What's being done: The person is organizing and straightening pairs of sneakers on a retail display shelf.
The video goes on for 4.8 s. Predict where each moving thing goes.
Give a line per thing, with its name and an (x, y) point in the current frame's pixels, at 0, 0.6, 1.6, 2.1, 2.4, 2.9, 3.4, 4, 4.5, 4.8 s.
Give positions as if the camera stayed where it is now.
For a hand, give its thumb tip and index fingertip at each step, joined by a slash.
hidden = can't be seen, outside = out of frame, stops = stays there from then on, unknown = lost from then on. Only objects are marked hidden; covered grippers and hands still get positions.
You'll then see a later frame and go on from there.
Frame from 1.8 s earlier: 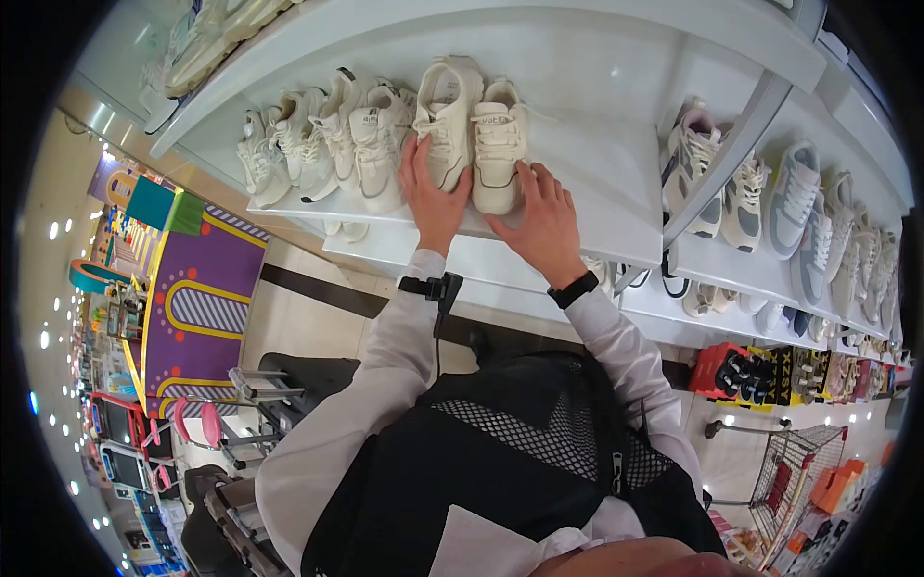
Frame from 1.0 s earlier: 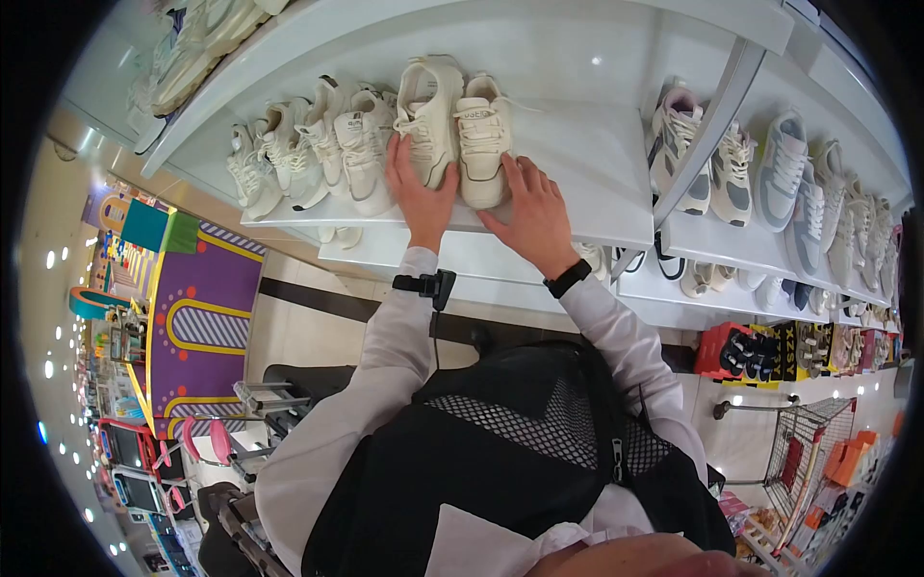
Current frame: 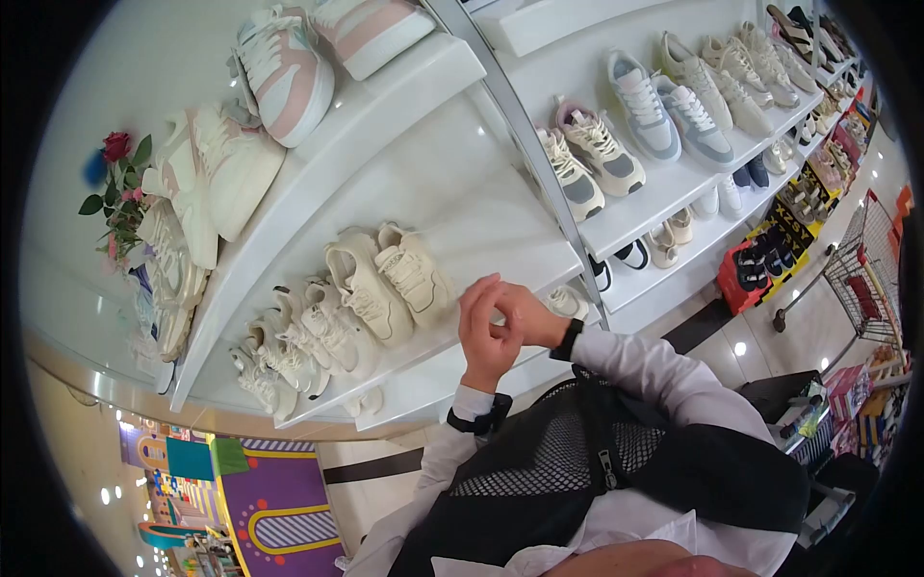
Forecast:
cream and grey sneaker with pink lining: (566, 173) (566, 173) (551, 151) (555, 153) (558, 155) (552, 162) stops
left hand: (518, 310)/(501, 284) (531, 199)/(505, 169) (520, 136)/(512, 123) (527, 151)/(516, 136) (529, 152)/(518, 139) (529, 160)/(519, 134) (537, 154)/(527, 139) (551, 212)/(534, 175) (565, 229)/(546, 190) (564, 232)/(548, 192)
right hand: (477, 322)/(461, 298) (606, 191)/(620, 158) (607, 174)/(625, 143) (605, 175)/(624, 143) (609, 175)/(625, 142) (610, 175)/(625, 143) (609, 175)/(625, 145) (604, 173)/(623, 142) stops

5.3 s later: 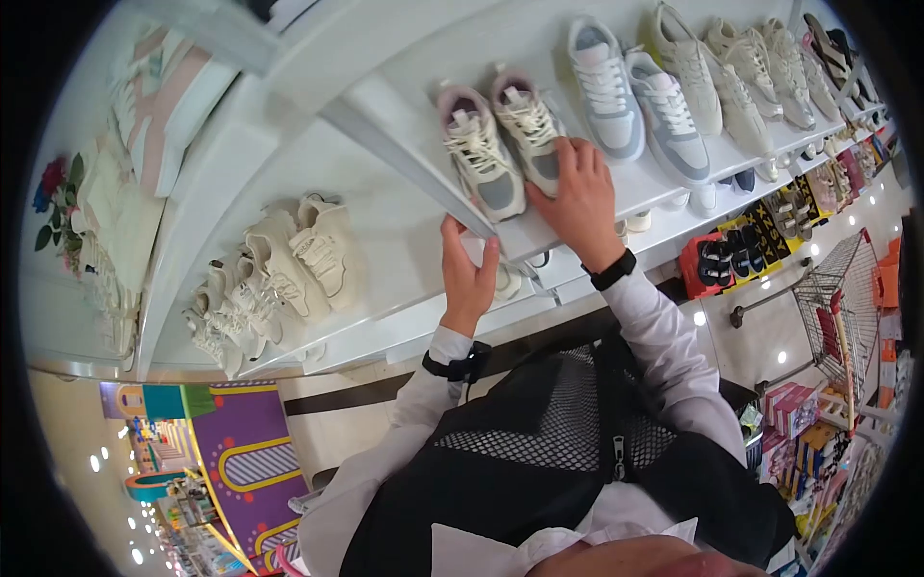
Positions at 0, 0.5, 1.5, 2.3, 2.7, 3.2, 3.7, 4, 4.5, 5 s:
left hand: (493, 231)/(464, 198) (488, 197)/(459, 180) (488, 199)/(454, 181) (489, 200)/(455, 182) (488, 200)/(454, 182) (488, 199)/(455, 181) (489, 199)/(457, 182) (490, 199)/(456, 182) (489, 198)/(456, 180) (476, 212)/(421, 209)

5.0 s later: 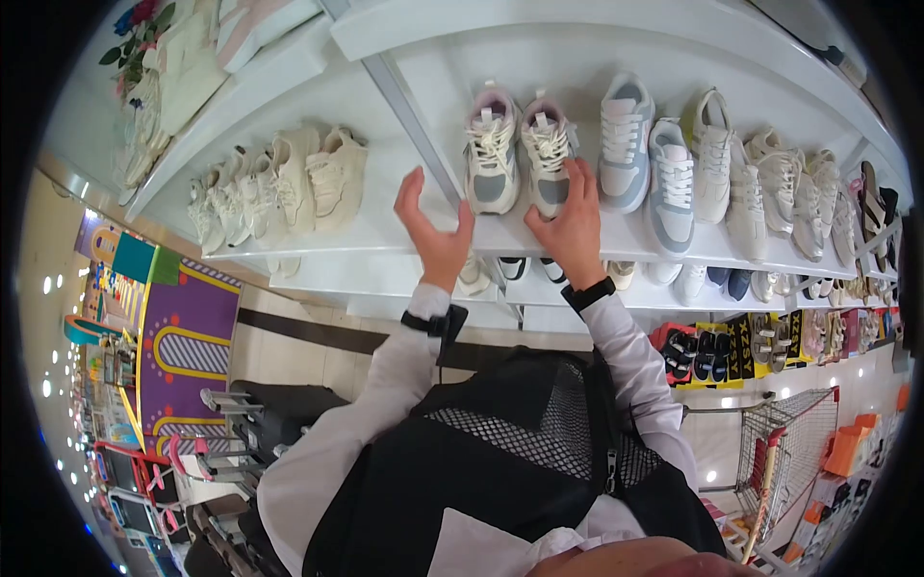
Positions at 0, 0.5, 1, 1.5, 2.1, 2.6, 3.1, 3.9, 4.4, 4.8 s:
left hand: (462, 194)/(417, 170) (560, 154)/(548, 115) (593, 162)/(587, 140) (590, 172)/(578, 148) (533, 127)/(506, 95) (510, 132)/(508, 108) (512, 133)/(510, 109) (513, 135)/(510, 111) (512, 134)/(510, 107) (593, 208)/(610, 186)
right hand: (535, 201)/(568, 156) (532, 201)/(571, 154) (531, 203)/(570, 156) (527, 205)/(550, 161) (538, 201)/(574, 154) (542, 198)/(581, 155) (542, 197)/(581, 154) (526, 185)/(568, 144) (524, 189)/(565, 147) (534, 193)/(566, 157)

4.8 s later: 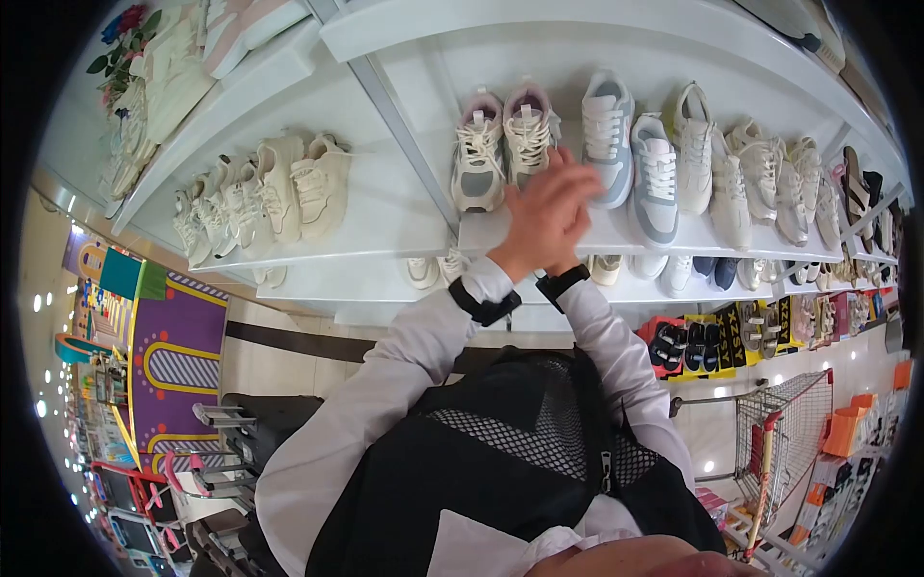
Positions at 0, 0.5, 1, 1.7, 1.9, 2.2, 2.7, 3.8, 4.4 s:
left hand: (578, 203)/(595, 180) (600, 206)/(609, 183) (617, 135)/(601, 83) (607, 112)/(595, 85) (608, 120)/(597, 94) (610, 122)/(599, 97) (609, 123)/(596, 96) (608, 284)/(618, 281) (610, 276)/(619, 272)
right hand: (518, 191)/(549, 155) (618, 212)/(645, 186) (636, 211)/(674, 184) (640, 218)/(675, 187) (640, 220)/(673, 187) (641, 222)/(671, 187) (643, 220)/(672, 183) (642, 208)/(684, 187) (642, 209)/(680, 189)

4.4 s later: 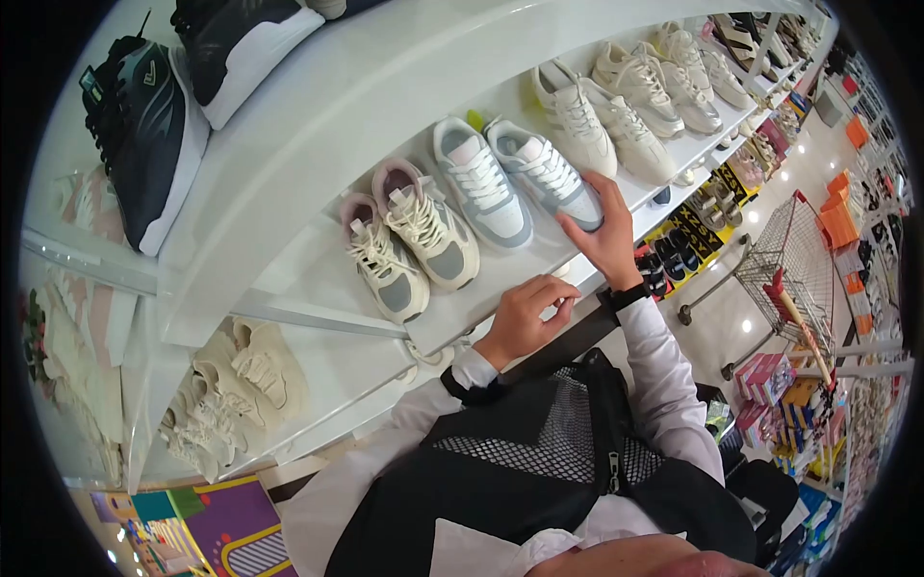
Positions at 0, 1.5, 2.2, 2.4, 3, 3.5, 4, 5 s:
light blue and white sneaker: (482, 183) (494, 182) (491, 185) (495, 189) (521, 187) (531, 172) stops
light blue and white sneaker: (544, 173) (559, 171) (549, 177) (553, 179) (569, 174) stops
off-white sneaker with green tag: (628, 134) (628, 134) (628, 134) (628, 134) (628, 134) (621, 121) (619, 121) (608, 125)
left hand: (568, 297)/(574, 291) (497, 168)/(471, 134) (486, 169)/(464, 145) (490, 171)/(471, 147) (516, 161)/(501, 133) (572, 115)/(553, 81) (586, 114)/(562, 77) (569, 117)/(557, 88)
right hand: (560, 214)/(584, 171) (562, 229)/(580, 171) (560, 230)/(568, 169) (566, 230)/(571, 170) (593, 209)/(600, 162) (634, 154)/(647, 120) (632, 156)/(646, 120) (631, 157)/(634, 120)

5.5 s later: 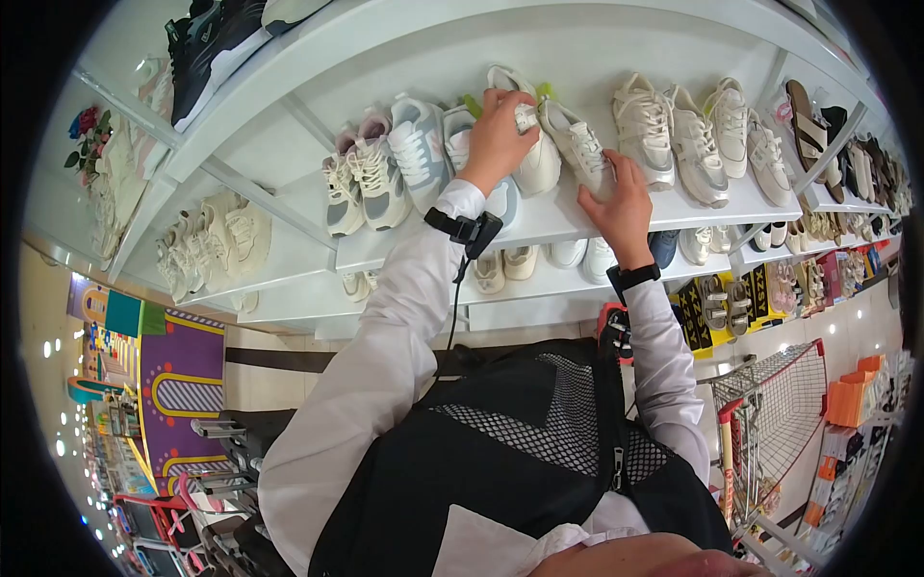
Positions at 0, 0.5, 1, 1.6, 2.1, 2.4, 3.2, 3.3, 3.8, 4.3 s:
left hand: (538, 128)/(530, 99) (535, 131)/(525, 99) (535, 131)/(524, 96) (535, 132)/(523, 98) (535, 130)/(524, 97) (535, 131)/(522, 91) (477, 159)/(474, 145) (481, 162)/(479, 148) (448, 143)/(430, 119) (449, 143)/(427, 114)

